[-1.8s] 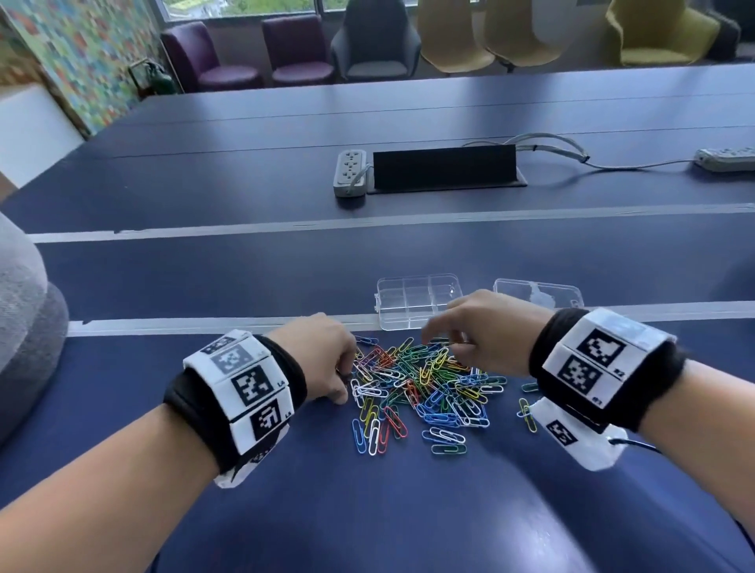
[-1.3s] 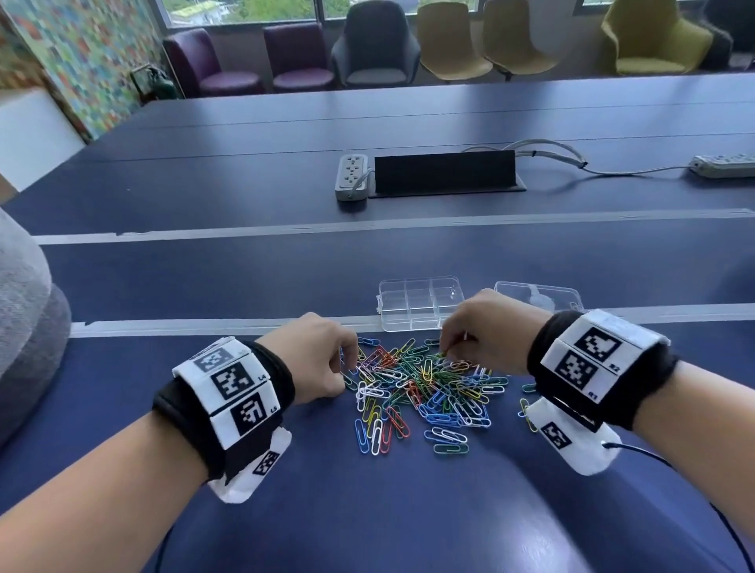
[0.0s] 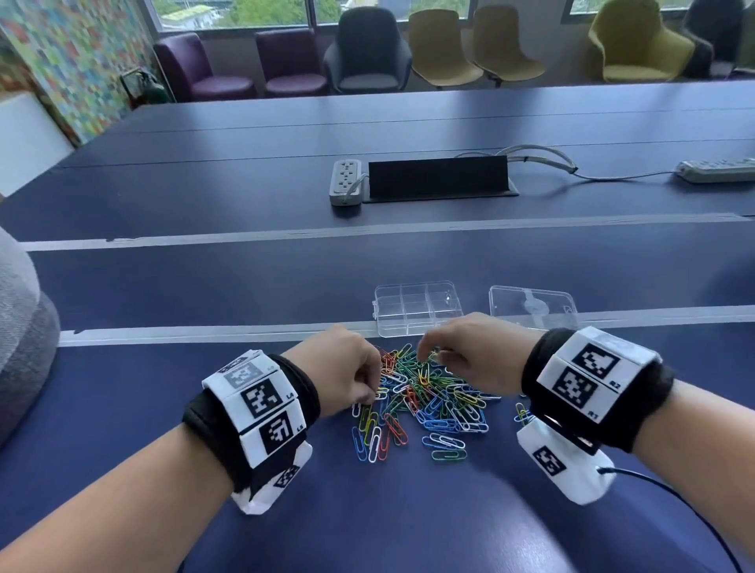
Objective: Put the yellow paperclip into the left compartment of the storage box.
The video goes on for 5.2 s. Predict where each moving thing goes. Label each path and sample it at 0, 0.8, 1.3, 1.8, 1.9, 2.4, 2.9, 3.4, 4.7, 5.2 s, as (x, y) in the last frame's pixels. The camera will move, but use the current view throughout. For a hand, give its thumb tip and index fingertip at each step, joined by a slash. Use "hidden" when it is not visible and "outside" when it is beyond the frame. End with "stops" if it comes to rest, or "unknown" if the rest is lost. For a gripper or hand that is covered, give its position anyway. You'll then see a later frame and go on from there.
left hand: (375, 392)/(375, 390) (363, 391)/(366, 401) (362, 402)/(364, 400) (383, 286)/(392, 281) (384, 288)/(394, 283) (379, 272)/(397, 259) (380, 293)/(385, 287) (414, 367)/(421, 368) (387, 378)/(418, 376) (472, 347)/(471, 350)
right hand: (439, 350)/(414, 357) (420, 358)/(425, 371) (428, 349)/(433, 360) (398, 281)/(390, 288) (404, 283)/(397, 292) (395, 264)/(393, 278) (431, 266)/(406, 274) (464, 397)/(459, 393) (493, 360)/(472, 360) (550, 362)/(531, 376)

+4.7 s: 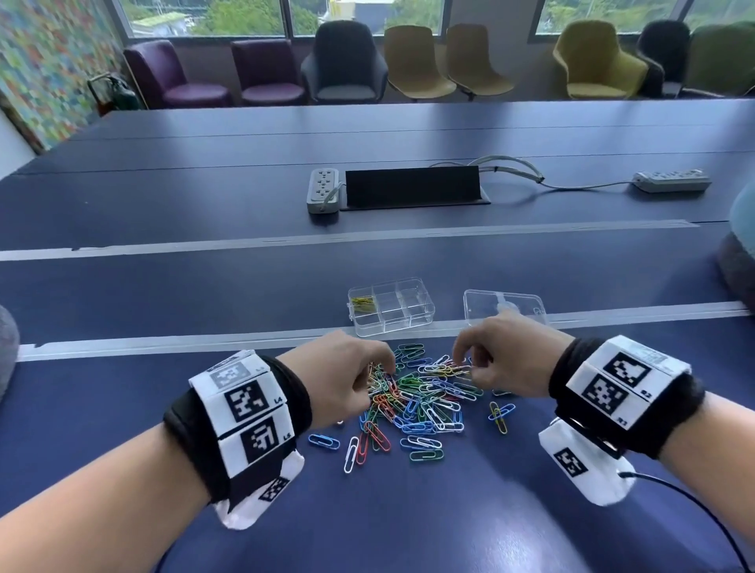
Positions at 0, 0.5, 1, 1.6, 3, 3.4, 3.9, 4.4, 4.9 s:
yellow paperclip: (498, 417) (498, 417) hidden hidden (577, 360) (529, 334) (371, 299) hidden hidden
left hand: (365, 382)/(394, 378) (446, 349)/(445, 352) (436, 353)/(432, 358) (419, 345)/(413, 349) (351, 296)/(361, 293) (364, 291)/(381, 272) (340, 294)/(349, 275) (357, 285)/(365, 289) (367, 291)/(372, 286)
right hand: (467, 361)/(447, 362) (520, 361)/(502, 375) (488, 408)/(487, 408) (532, 376)/(521, 370) (585, 367)/(597, 372) (537, 346)/(561, 349) (364, 289)/(376, 284) (367, 277)/(378, 280) (384, 292)/(392, 296)

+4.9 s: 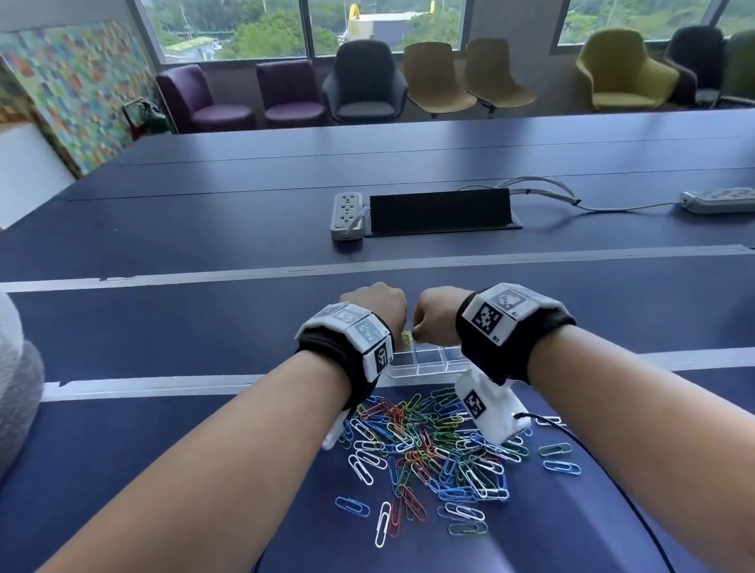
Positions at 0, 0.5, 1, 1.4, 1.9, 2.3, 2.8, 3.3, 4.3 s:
left hand: (395, 329)/(401, 322) (399, 336)/(401, 334) (396, 330)/(406, 329) (403, 334)/(412, 339) (399, 348)/(404, 348) (395, 354)/(388, 324) (401, 347)/(398, 327) (395, 411)/(396, 407) (383, 402)/(393, 408)
right hand: (414, 330)/(421, 333) (414, 326)/(417, 330) (420, 322)/(412, 329) (424, 325)/(419, 333) (411, 318)/(399, 324) (394, 314)/(379, 322) (423, 303)/(393, 303) (447, 409)/(439, 415) (409, 398)/(399, 405)

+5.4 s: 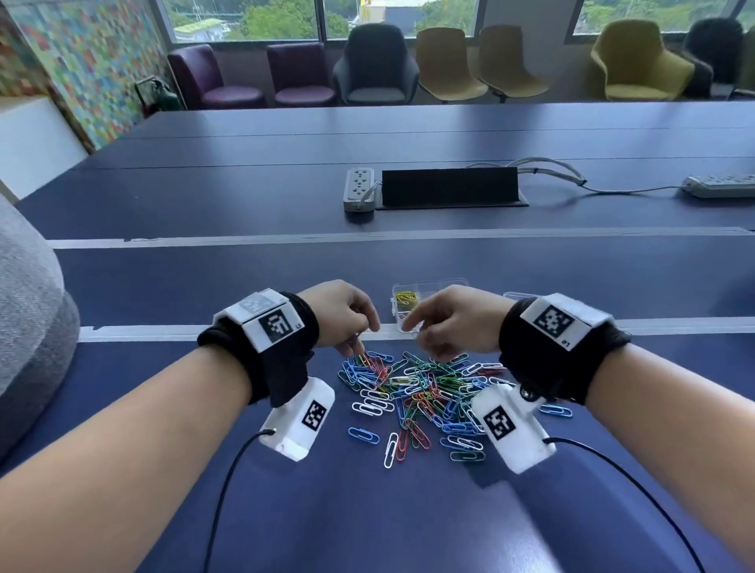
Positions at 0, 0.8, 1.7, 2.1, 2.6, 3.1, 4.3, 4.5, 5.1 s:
left hand: (356, 323)/(376, 333) (373, 351)/(366, 350) (371, 335)/(363, 333) (371, 307)/(383, 306) (389, 268)/(405, 269) (403, 287)/(418, 284) (405, 298)/(408, 295) (390, 343)/(389, 346) (387, 348)/(380, 352)
right hand: (421, 337)/(401, 334) (411, 358)/(413, 363) (416, 343)/(424, 352) (415, 275)/(403, 283) (418, 276)/(389, 257) (444, 283)/(413, 268) (433, 313)/(410, 324) (447, 349)/(421, 361) (412, 344)/(408, 349)

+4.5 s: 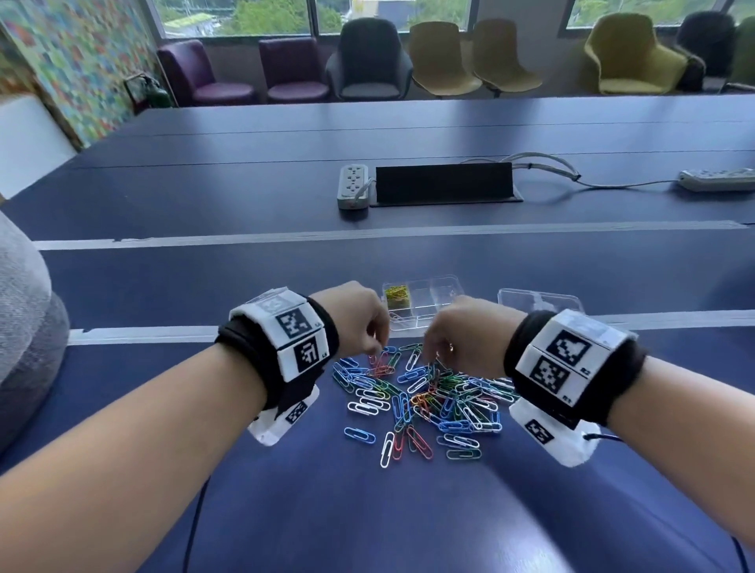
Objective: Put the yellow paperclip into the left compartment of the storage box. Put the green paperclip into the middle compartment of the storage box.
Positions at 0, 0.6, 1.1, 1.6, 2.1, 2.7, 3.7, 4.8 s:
green paperclip: hidden hidden hidden hidden hidden hidden (400, 385) (399, 361)
left hand: (385, 342)/(384, 344) (382, 346)/(375, 351) (340, 381)/(344, 372) (344, 376)/(356, 367) (344, 368)/(353, 374) (346, 368)/(349, 371) (396, 373)/(399, 378) (393, 366)/(381, 362)
right hand: (442, 347)/(417, 359) (408, 342)/(404, 347) (394, 337)/(385, 342) (386, 350)/(395, 349) (400, 344)/(384, 347) (377, 369)/(386, 371) (439, 290)/(429, 292) (446, 282)/(420, 282)

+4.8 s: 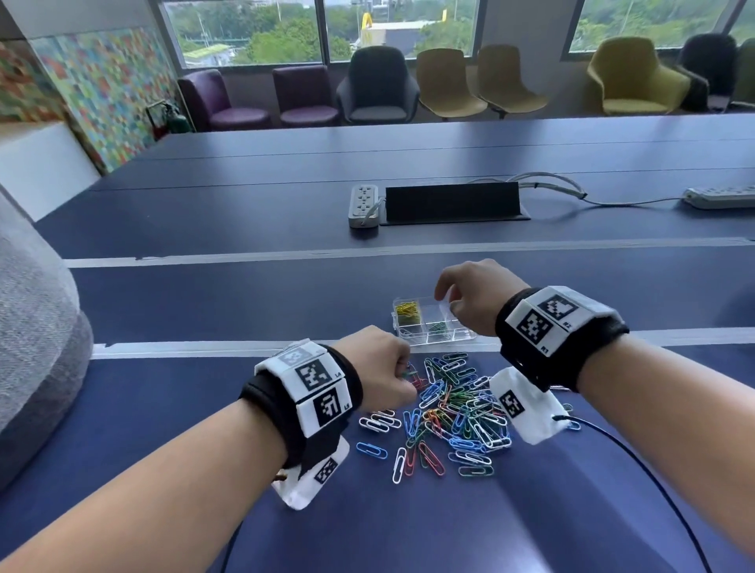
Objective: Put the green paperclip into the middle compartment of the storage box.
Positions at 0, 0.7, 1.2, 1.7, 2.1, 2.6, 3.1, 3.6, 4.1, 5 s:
green paperclip: (410, 376) hidden hidden (445, 330) hidden hidden hidden hidden hidden hidden
green paperclip: hidden hidden hidden hidden hidden hidden hidden (453, 321) (442, 311) (440, 330)
left hand: (405, 381)/(394, 377) (407, 331)/(432, 331) (432, 312)/(454, 318) (441, 320)/(462, 314) (456, 392)/(461, 384) (431, 381)/(444, 379) (445, 381)/(445, 382) (432, 313)/(433, 316) (415, 309)/(433, 299) (428, 336)/(428, 338)
right hand: (456, 299)/(431, 299) (429, 367)/(424, 361) (459, 352)/(443, 353) (483, 341)/(460, 345) (494, 332)/(473, 344) (468, 359)/(468, 365) (473, 359)/(474, 374) (464, 324)/(465, 338) (443, 300)/(444, 314) (474, 302)/(452, 310)

